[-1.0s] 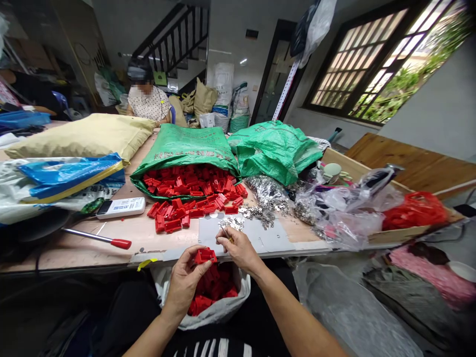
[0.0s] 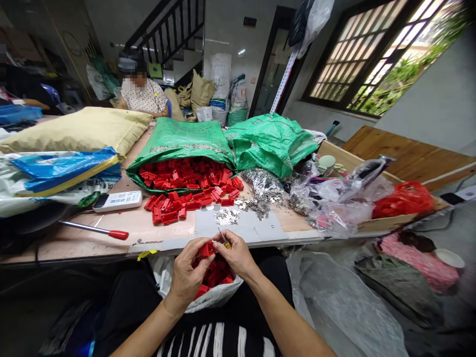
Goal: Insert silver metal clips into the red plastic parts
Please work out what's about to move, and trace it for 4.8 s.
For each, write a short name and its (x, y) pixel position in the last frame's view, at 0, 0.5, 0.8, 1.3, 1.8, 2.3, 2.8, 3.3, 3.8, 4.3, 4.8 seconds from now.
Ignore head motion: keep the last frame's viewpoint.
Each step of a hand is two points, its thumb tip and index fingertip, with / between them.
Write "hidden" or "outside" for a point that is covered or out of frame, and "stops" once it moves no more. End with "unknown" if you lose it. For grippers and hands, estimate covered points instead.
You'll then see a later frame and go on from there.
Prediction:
red plastic part: (207, 249) (207, 246) (205, 242) (207, 236) (206, 237) (206, 235) (202, 241) (206, 250) hidden hidden hidden
small yellow-handled metal pick: (224, 239) (226, 238) (222, 237) (218, 243) (217, 244) (218, 245) (218, 246) (219, 247) (219, 247) hidden hidden
left hand: (211, 255)/(212, 240) (209, 251)/(206, 231) (212, 248)/(209, 232) (210, 242)/(214, 228) (210, 242)/(214, 229) (208, 242)/(213, 229) (209, 239)/(205, 231) (201, 242)/(206, 242) (209, 249)/(206, 248) (180, 222)/(182, 208) (181, 223)/(183, 216)
right hand: (214, 243)/(214, 243) (219, 240)/(218, 241) (223, 243)/(216, 238) (221, 245)/(216, 243) (221, 245)/(216, 245) (218, 244)/(213, 243) (221, 248)/(215, 234) (215, 253)/(209, 242) (226, 246)/(218, 243) (254, 223)/(251, 220) (248, 211)/(248, 209)

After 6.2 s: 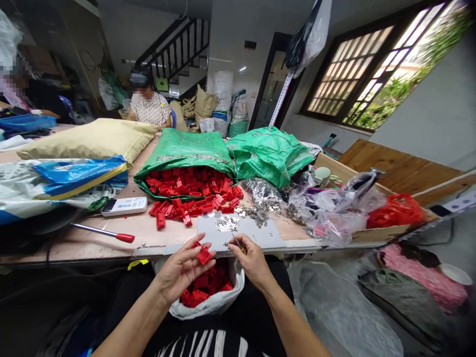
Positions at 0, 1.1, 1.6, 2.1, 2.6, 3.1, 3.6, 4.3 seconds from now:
red plastic part: (204, 255) hidden hidden (207, 281) (211, 287) stops
small yellow-handled metal pick: (238, 243) (233, 263) (231, 274) (230, 282) (229, 281) (231, 279) (230, 286) (233, 283)
silver metal clip: (227, 244) (219, 265) (217, 272) (221, 281) hidden hidden hidden hidden
left hand: (201, 248)/(202, 234) (217, 265)/(215, 273) (216, 272)/(216, 276) (210, 286)/(206, 262) (218, 291)/(218, 273) (216, 291)/(212, 271) (217, 291)/(214, 272) (216, 288)/(218, 271)
right hand: (230, 244)/(230, 247) (222, 267)/(222, 269) (222, 274)/(220, 275) (227, 285)/(225, 287) (225, 282)/(220, 284) (226, 284)/(223, 276) (223, 293)/(217, 290) (228, 289)/(221, 286)

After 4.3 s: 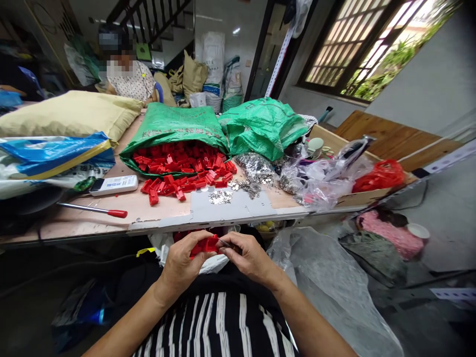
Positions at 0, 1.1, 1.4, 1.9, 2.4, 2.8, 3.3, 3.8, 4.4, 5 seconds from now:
red plastic part: (207, 245) (208, 244) (210, 245) (211, 246) (211, 246) (210, 247) (201, 230) (197, 230) (197, 225) (199, 224)
small yellow-handled metal pick: (227, 245) (231, 238) (230, 237) (227, 236) (227, 235) (228, 236) hidden hidden (211, 212) (215, 215)
silver metal clip: hidden hidden hidden hidden hidden hidden hidden (210, 197) (203, 216) (205, 219)
left hand: (211, 250)/(213, 235) (211, 249)/(209, 235) (214, 250)/(212, 236) (217, 250)/(216, 237) (218, 251)/(216, 237) (217, 252)/(215, 238) (203, 233)/(197, 222) (200, 234)/(196, 224) (203, 227)/(194, 218) (204, 228)/(202, 216)
right hand: (222, 250)/(216, 248) (225, 240)/(219, 238) (221, 242)/(224, 242) (218, 243)/(225, 240) (220, 245)/(222, 239) (223, 249)/(221, 241) (216, 202)/(214, 202) (212, 200)/(210, 199) (204, 214)/(202, 213) (204, 220)/(210, 218)

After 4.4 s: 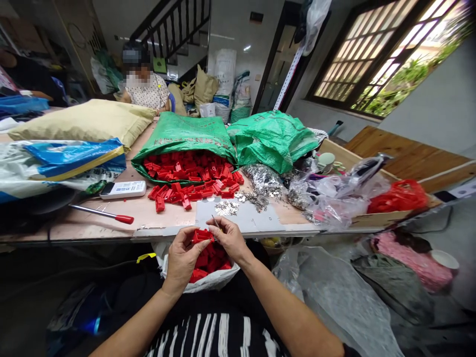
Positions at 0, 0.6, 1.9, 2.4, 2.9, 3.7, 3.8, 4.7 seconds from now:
red plastic part: (202, 237) (204, 236) (202, 222) (202, 221) (201, 221) (199, 230) (202, 233) (202, 240)
small yellow-handled metal pick: (216, 224) (221, 228) (213, 230) (213, 230) (214, 231) (216, 233) (215, 237) hidden
left hand: (208, 240)/(199, 230) (209, 242)/(208, 228) (205, 229)/(209, 215) (206, 229)/(210, 215) (204, 229)/(209, 215) (204, 227)/(201, 220) (202, 226)/(201, 227) (200, 234)/(202, 232)
right hand: (210, 226)/(207, 225) (209, 233)/(215, 231) (215, 231)/(211, 231) (216, 231)/(211, 230) (213, 230)/(209, 230) (221, 236)/(215, 226) (217, 240)/(210, 225) (211, 233)/(204, 238)

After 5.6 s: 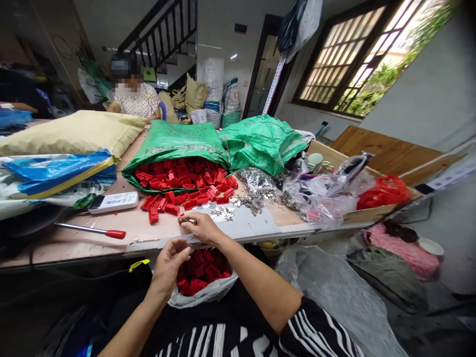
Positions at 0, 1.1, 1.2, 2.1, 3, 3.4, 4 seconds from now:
red plastic part: (182, 218) (197, 251) (197, 252) (196, 254) stops
left hand: (191, 246)/(186, 241) (203, 256)/(200, 245) (203, 257)/(199, 246) (202, 259)/(199, 248) stops
right hand: (183, 224)/(178, 222) (250, 210)/(253, 203) (250, 209)/(251, 202) (236, 202)/(237, 198) (254, 218)/(249, 211) (256, 215)/(251, 211) (253, 221)/(248, 217)

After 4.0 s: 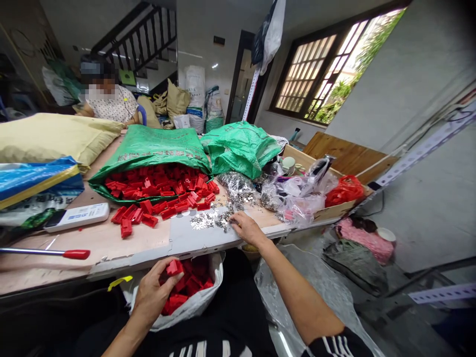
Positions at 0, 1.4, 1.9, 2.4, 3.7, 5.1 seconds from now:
right hand: (234, 225)/(229, 221) (234, 224)/(231, 223) (229, 228)/(224, 228) (226, 231)/(227, 232) (223, 230)/(220, 230) (223, 226)/(218, 223)

